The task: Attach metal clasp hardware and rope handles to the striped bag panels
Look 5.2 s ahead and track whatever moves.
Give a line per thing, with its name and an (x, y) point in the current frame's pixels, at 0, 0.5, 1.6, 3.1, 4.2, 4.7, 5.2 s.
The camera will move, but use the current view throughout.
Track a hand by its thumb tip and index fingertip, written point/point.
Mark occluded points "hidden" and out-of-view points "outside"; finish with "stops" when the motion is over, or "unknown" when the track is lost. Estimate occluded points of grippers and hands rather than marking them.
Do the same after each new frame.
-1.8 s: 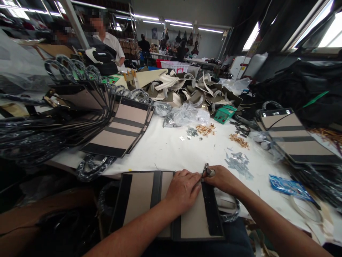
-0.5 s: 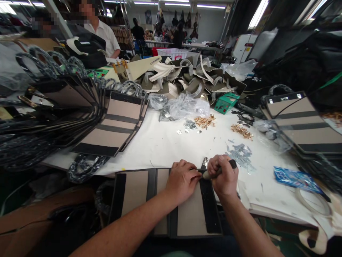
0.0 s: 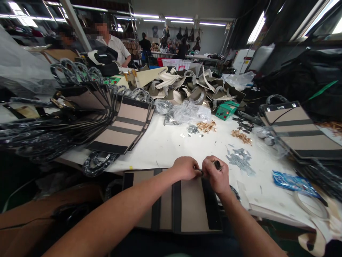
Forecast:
wrapped metal hand tool: (212, 168) (201, 170) (224, 162) (183, 132) (219, 187) stops
right hand: (205, 160)/(208, 172) (189, 168)/(198, 176) (215, 154)/(216, 166) (181, 136)/(180, 133) (211, 193)/(209, 194) stops

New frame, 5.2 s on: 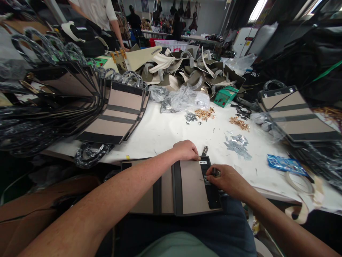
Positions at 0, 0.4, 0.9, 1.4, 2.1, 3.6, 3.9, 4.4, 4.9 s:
wrapped metal hand tool: (216, 173) (216, 175) (220, 175) (246, 235) (224, 230) (247, 201) (227, 176) (223, 175) (217, 170)
left hand: (200, 161)/(198, 158) (200, 161)/(198, 158) (200, 161)/(197, 158) (199, 161)/(197, 158) (209, 197)/(212, 182) (197, 217)/(210, 186) (199, 217)/(210, 185) (198, 216)/(210, 185) (198, 217)/(204, 185)
right hand: (210, 177)/(208, 179) (210, 177)/(207, 178) (210, 176)/(213, 178) (228, 202)/(225, 212) (217, 195)/(217, 204) (263, 184)/(260, 200) (242, 160)/(239, 172) (229, 165)/(228, 178) (208, 162)/(212, 177)

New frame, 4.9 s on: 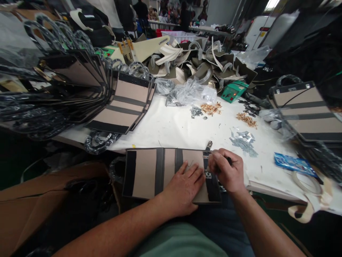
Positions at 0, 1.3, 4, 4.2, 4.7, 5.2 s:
striped bag panel with handles: (169, 176) (169, 176) (235, 199) (235, 198) (245, 194) (245, 190)
wrapped metal hand tool: (222, 163) (231, 174) hidden (205, 152) (233, 166) (230, 164)
square metal backing plate: (208, 173) (208, 173) (200, 177) (201, 175) (205, 171) (205, 170)
left hand: (199, 207)/(207, 178) (200, 208)/(207, 178) (201, 183)/(201, 181) (203, 178)/(204, 180) (206, 170)/(206, 170) (206, 169)/(207, 172)
right hand: (212, 155)/(216, 170) (224, 164)/(226, 179) unknown

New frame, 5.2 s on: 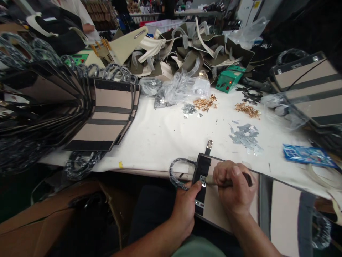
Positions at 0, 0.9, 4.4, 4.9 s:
striped bag panel with handles: (251, 202) (249, 215) hidden (256, 252)
wrapped metal hand tool: (229, 181) (213, 172) hidden (229, 197)
square metal backing plate: (203, 181) (199, 190) hidden (197, 250)
right hand: (233, 168)/(230, 181) (202, 158)/(205, 175) unknown

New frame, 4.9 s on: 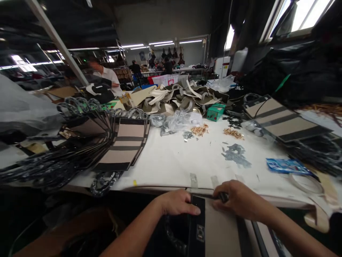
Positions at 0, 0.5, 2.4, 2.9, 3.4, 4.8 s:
striped bag panel with handles: (247, 236) (248, 230) (225, 194) (215, 191) (206, 188) (207, 181)
wrapped metal hand tool: (223, 196) (236, 198) (213, 175) (210, 176) (207, 176) (223, 141)
left hand: (202, 216)/(198, 219) (203, 205)/(207, 188) (194, 180)/(197, 173) (196, 180)/(195, 180) (200, 187)/(197, 179) (199, 186)/(198, 179)
right hand: (217, 204)/(214, 202) (221, 201)/(222, 204) (208, 177)/(208, 174) unknown

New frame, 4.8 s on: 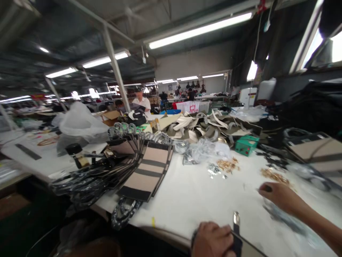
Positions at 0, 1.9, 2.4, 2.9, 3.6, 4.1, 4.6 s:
striped bag panel with handles: (250, 250) hidden hidden outside outside outside outside
wrapped metal hand tool: (267, 188) hidden hidden (273, 254) (269, 246) (260, 242) (260, 251)
left hand: (236, 255)/(235, 242) (242, 252)/(239, 240) (244, 254)/(238, 243) (238, 246)/(236, 239) (239, 244)/(237, 238) (240, 249)/(237, 241) (238, 247)/(232, 236)

